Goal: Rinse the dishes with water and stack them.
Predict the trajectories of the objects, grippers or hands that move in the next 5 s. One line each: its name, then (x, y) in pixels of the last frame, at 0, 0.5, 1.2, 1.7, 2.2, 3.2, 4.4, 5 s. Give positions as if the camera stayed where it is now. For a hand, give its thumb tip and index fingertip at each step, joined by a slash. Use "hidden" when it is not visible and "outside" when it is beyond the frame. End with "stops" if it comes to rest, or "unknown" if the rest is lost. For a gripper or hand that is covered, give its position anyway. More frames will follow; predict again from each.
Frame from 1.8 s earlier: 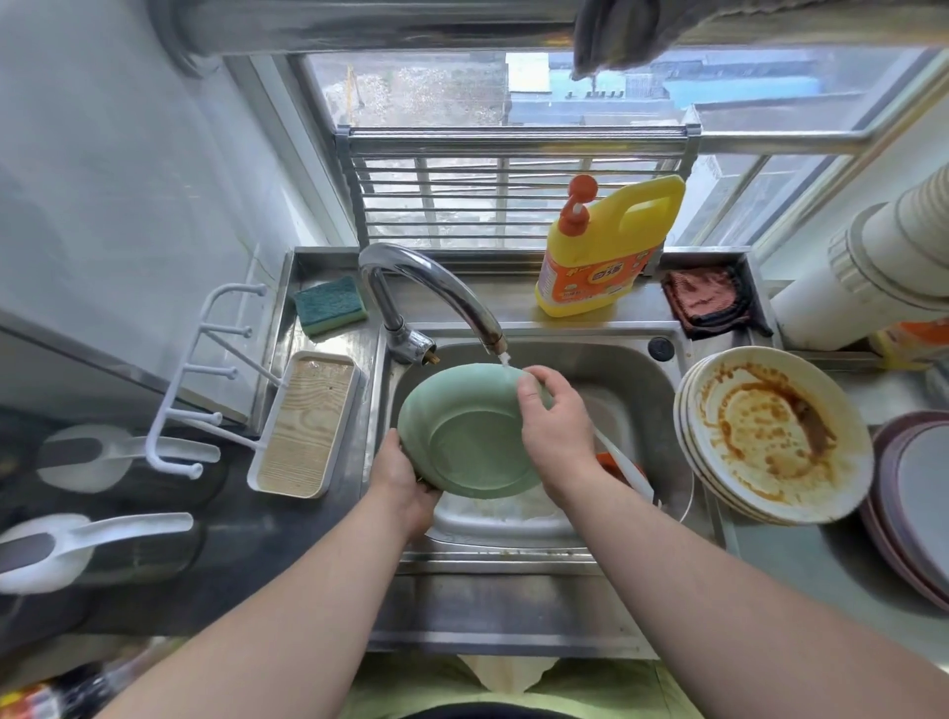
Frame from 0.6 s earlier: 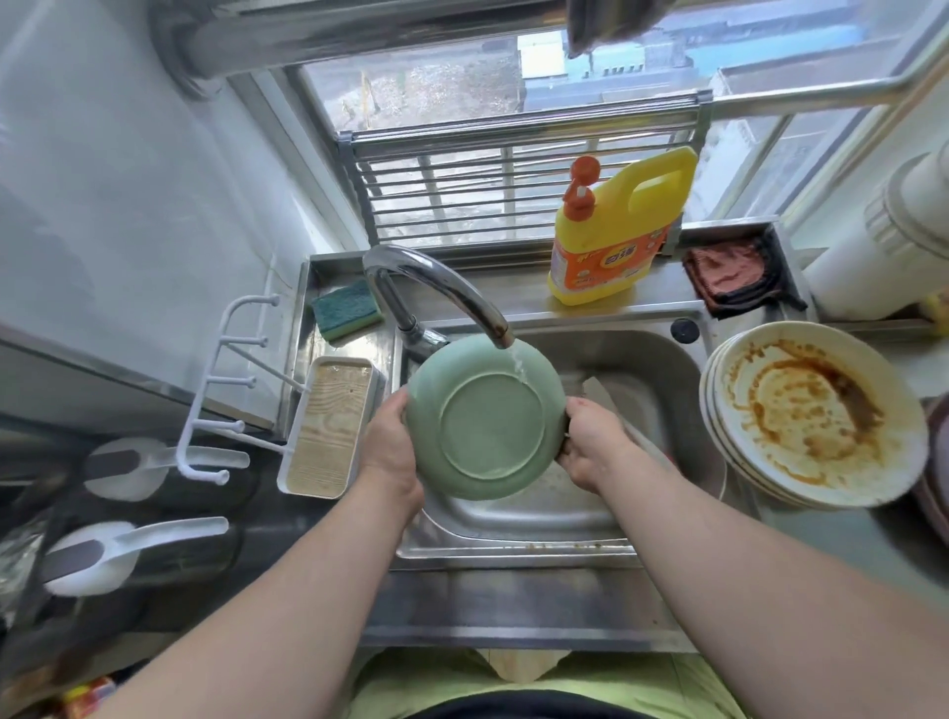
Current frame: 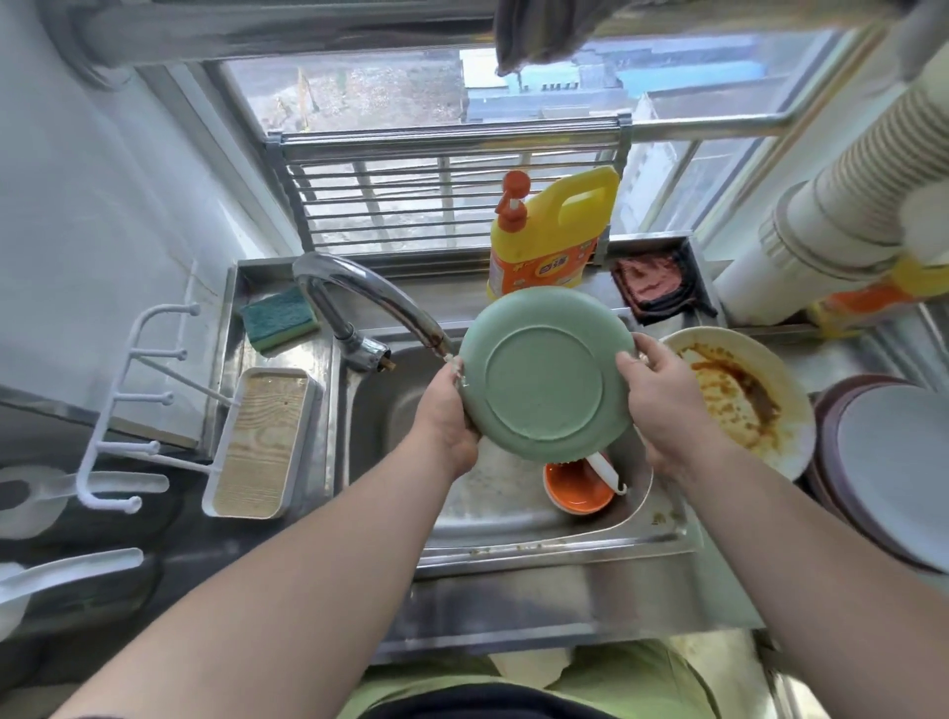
light green plate: (547, 374) (549, 400) (451, 384) (426, 411) (450, 424) (466, 444) (463, 405) (490, 456)
left hand: (469, 357)/(494, 361) (472, 379)/(481, 374) (375, 396)/(416, 401) (379, 459)/(405, 445) (381, 440)/(405, 426) (403, 413)/(424, 398) (406, 339)/(433, 350) (416, 441)/(448, 460)
right hand: (620, 354)/(619, 337) (624, 383)/(624, 391) (515, 338)/(516, 372) (484, 345)/(479, 348) (529, 408)/(519, 387) (536, 399)/(520, 413) (533, 409)/(518, 421) (564, 426)/(551, 449)

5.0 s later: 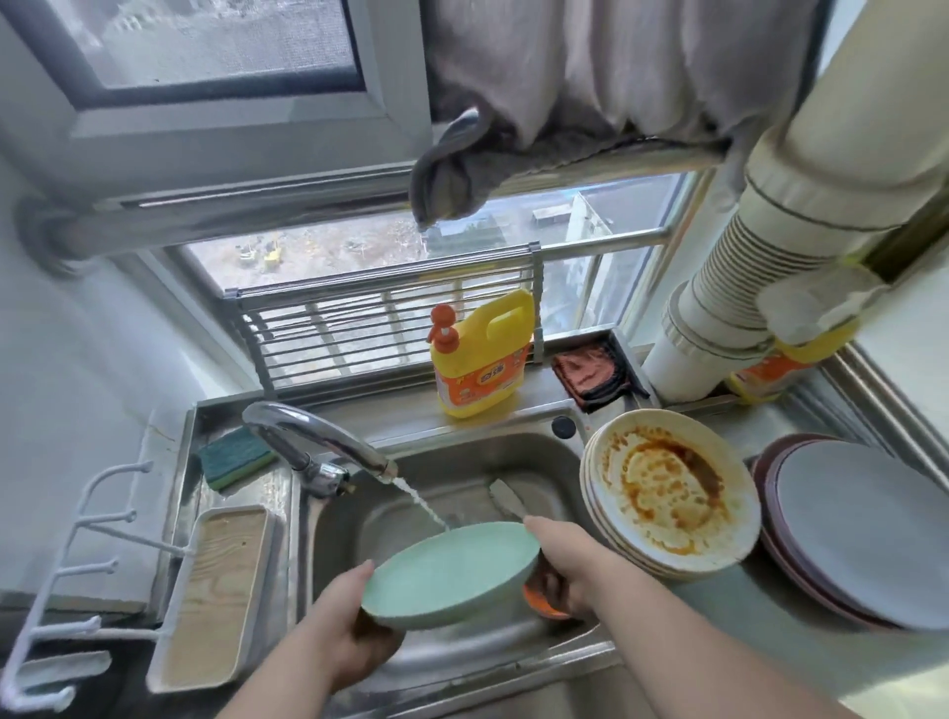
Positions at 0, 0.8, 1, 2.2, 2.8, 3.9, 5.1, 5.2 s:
light green plate: (451, 574) (514, 543) (508, 543) (903, 527) (899, 528) (848, 521) stops
white plate: (673, 489) (673, 489) (673, 489) (673, 489) (673, 489) (655, 496) (422, 544) (436, 536)
right hand: (525, 527)/(515, 553) (578, 445)/(573, 470) (571, 449)/(572, 481) outside/(948, 480) outside (726, 428)/(731, 453) (496, 491)/(502, 511) (507, 480)/(516, 499)

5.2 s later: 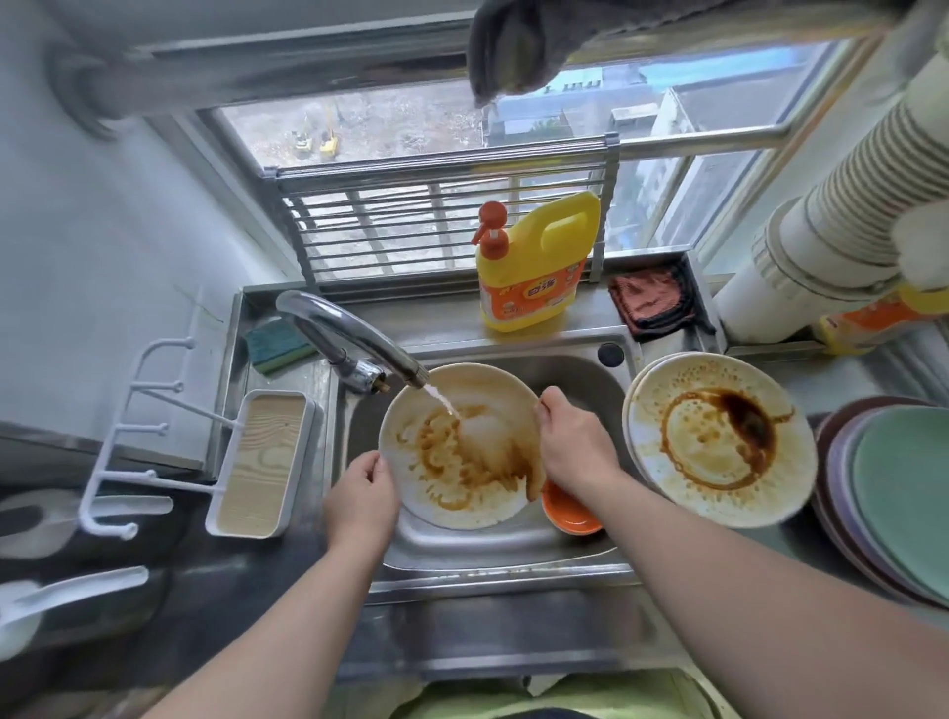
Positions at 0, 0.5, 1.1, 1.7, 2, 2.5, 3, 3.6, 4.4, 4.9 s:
white plate: (463, 445) (543, 425) (495, 475) (416, 447) (444, 443) (516, 441) (453, 455) (418, 436) (519, 392) (508, 394)
left hand: (376, 461)/(391, 478) (473, 448)/(490, 451) (407, 447)/(403, 464) (345, 431)/(359, 427) (379, 444)/(390, 441) (440, 439)/(456, 440) (371, 441)/(383, 455) (330, 442)/(351, 444) (433, 400)/(454, 402) (413, 373)/(431, 377)
right hand: (542, 402)/(549, 422) (608, 381)/(620, 399) (581, 452)/(576, 473) (494, 419)/(500, 444) (520, 399)/(531, 424) (599, 386)/(599, 412) (539, 406)/(539, 436) (497, 387)/(505, 412) (597, 349)/(604, 367) (599, 379)/(600, 407)

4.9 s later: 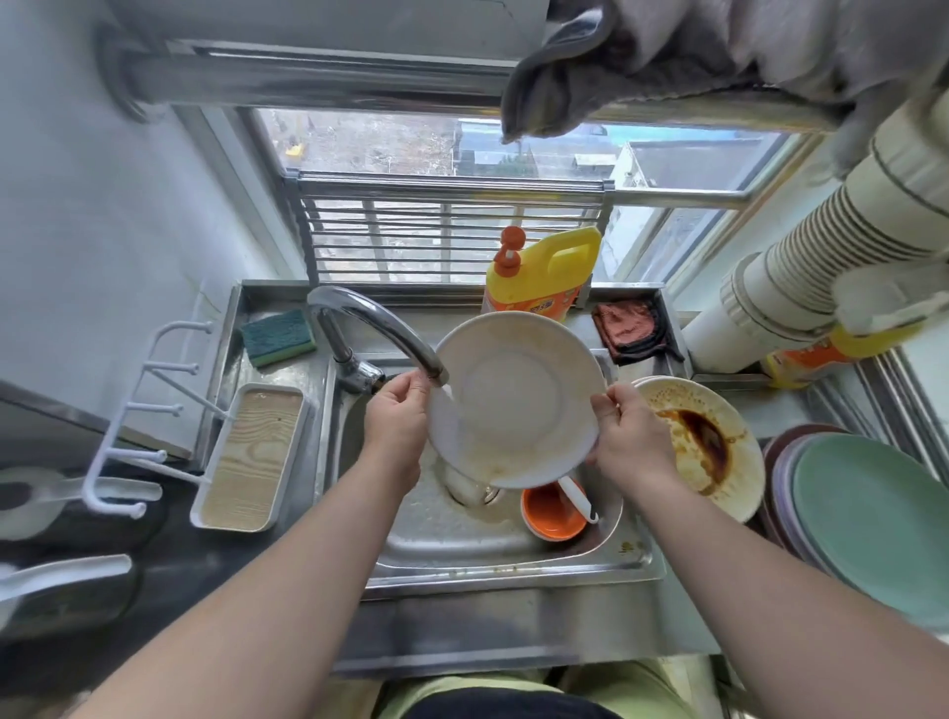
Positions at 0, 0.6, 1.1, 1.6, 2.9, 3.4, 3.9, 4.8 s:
white plate: (516, 399) (427, 421) (426, 462) (479, 466) (433, 459) (405, 422) (440, 395) (532, 397)
left hand: (424, 374)/(442, 379) (366, 364)/(368, 370) (353, 407)/(357, 425) (392, 447)/(395, 457) (355, 401)/(345, 421) (311, 404)/(317, 418) (346, 397)/(354, 409) (442, 394)/(451, 392)
right hand: (597, 390)/(597, 415) (504, 428)/(492, 442) (498, 449)/(489, 469) (555, 429)/(545, 451) (502, 444)/(497, 464) (485, 383)/(489, 412) (520, 360)/(527, 385) (615, 375)/(622, 399)

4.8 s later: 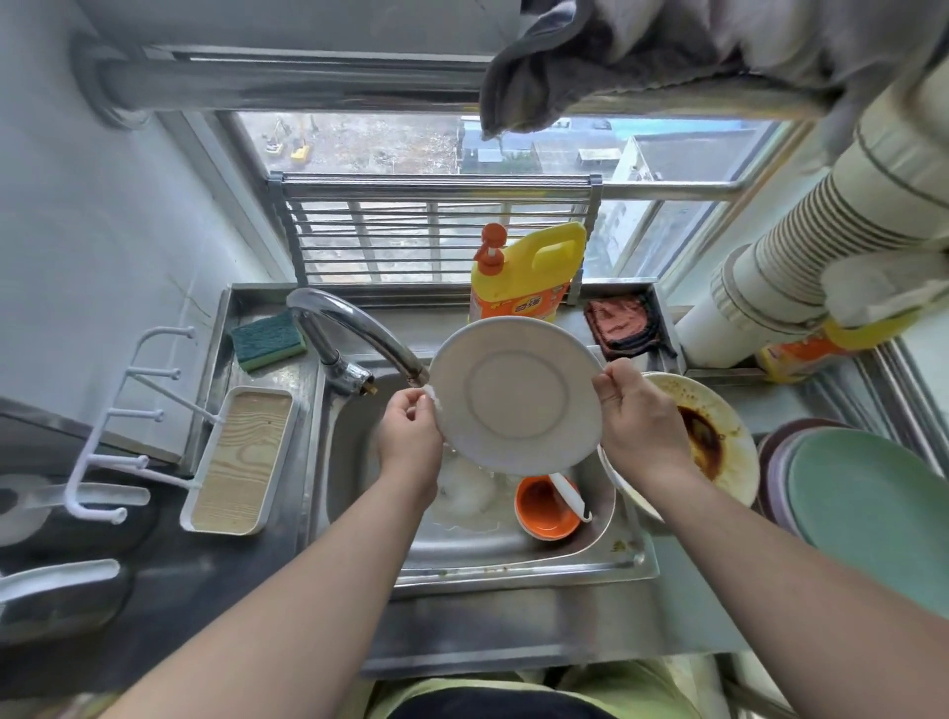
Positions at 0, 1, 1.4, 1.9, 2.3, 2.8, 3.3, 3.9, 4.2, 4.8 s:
white plate: (516, 396) (413, 460) (467, 466) (516, 431) (468, 383) (422, 382) (412, 400) (430, 452) (472, 462) (456, 467)
left hand: (426, 394)/(436, 393) (338, 430)/(337, 422) (385, 467)/(396, 459) (430, 417)/(444, 428) (375, 362)/(389, 366) (327, 385)/(335, 399) (327, 374)/(333, 404) (346, 409)/(349, 441) (385, 420)/(393, 448) (421, 499)/(410, 494)
right hand: (598, 373)/(607, 396) (495, 445)/(490, 467) (547, 430)/(543, 449) (596, 390)/(594, 419) (551, 371)/(541, 397) (506, 353)/(503, 378) (493, 373)/(478, 396) (507, 419)/(486, 439) (553, 422)/(540, 455) (528, 432)/(522, 441)

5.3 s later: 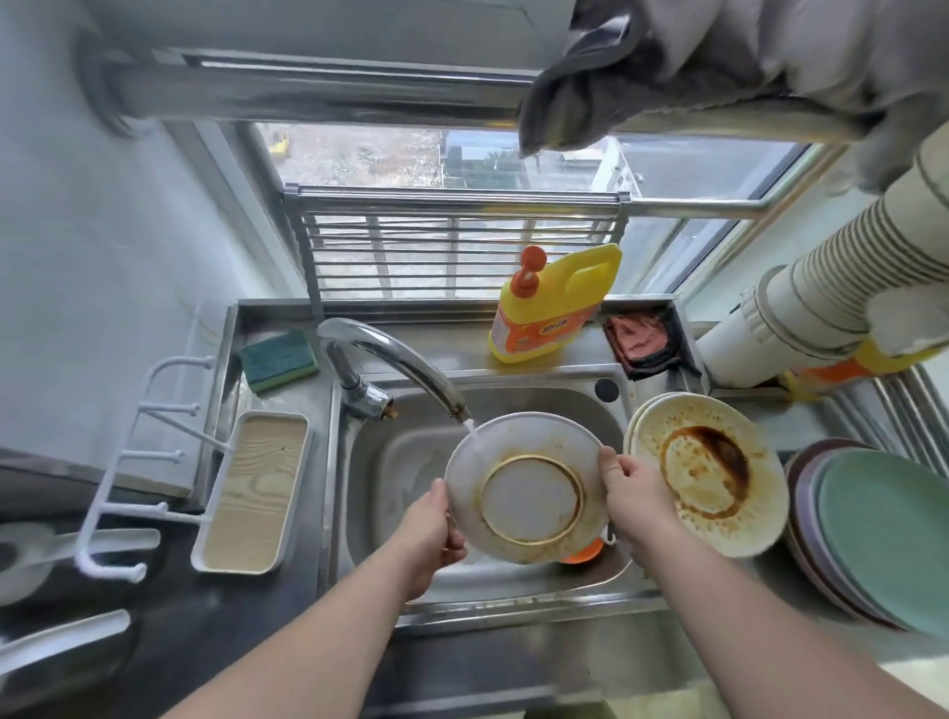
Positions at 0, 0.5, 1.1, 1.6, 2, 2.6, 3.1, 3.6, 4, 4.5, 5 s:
white plate: (528, 488) (499, 504) (490, 503) (520, 490) (484, 489) (452, 480) (518, 482) (512, 472) (504, 453) (518, 454) (511, 474)
left hand: (435, 484)/(457, 515) (412, 502)/(438, 525) (405, 504)/(429, 523) (434, 472)/(457, 484) (404, 484)/(424, 497) (373, 482)/(397, 486) (468, 436)/(483, 443) (464, 427)/(477, 428) (435, 433)/(460, 433) (470, 436)/(481, 435) (447, 438)/(469, 445)
right hand: (604, 445)/(596, 484) (570, 465)/(562, 495) (562, 458)/(557, 492) (602, 461)/(579, 489) (550, 451)/(559, 488) (532, 427)/(521, 458) (588, 492)/(569, 499) (578, 488)/(557, 507) (568, 472)/(548, 470) (575, 492)/(561, 476) (578, 464)/(555, 478)

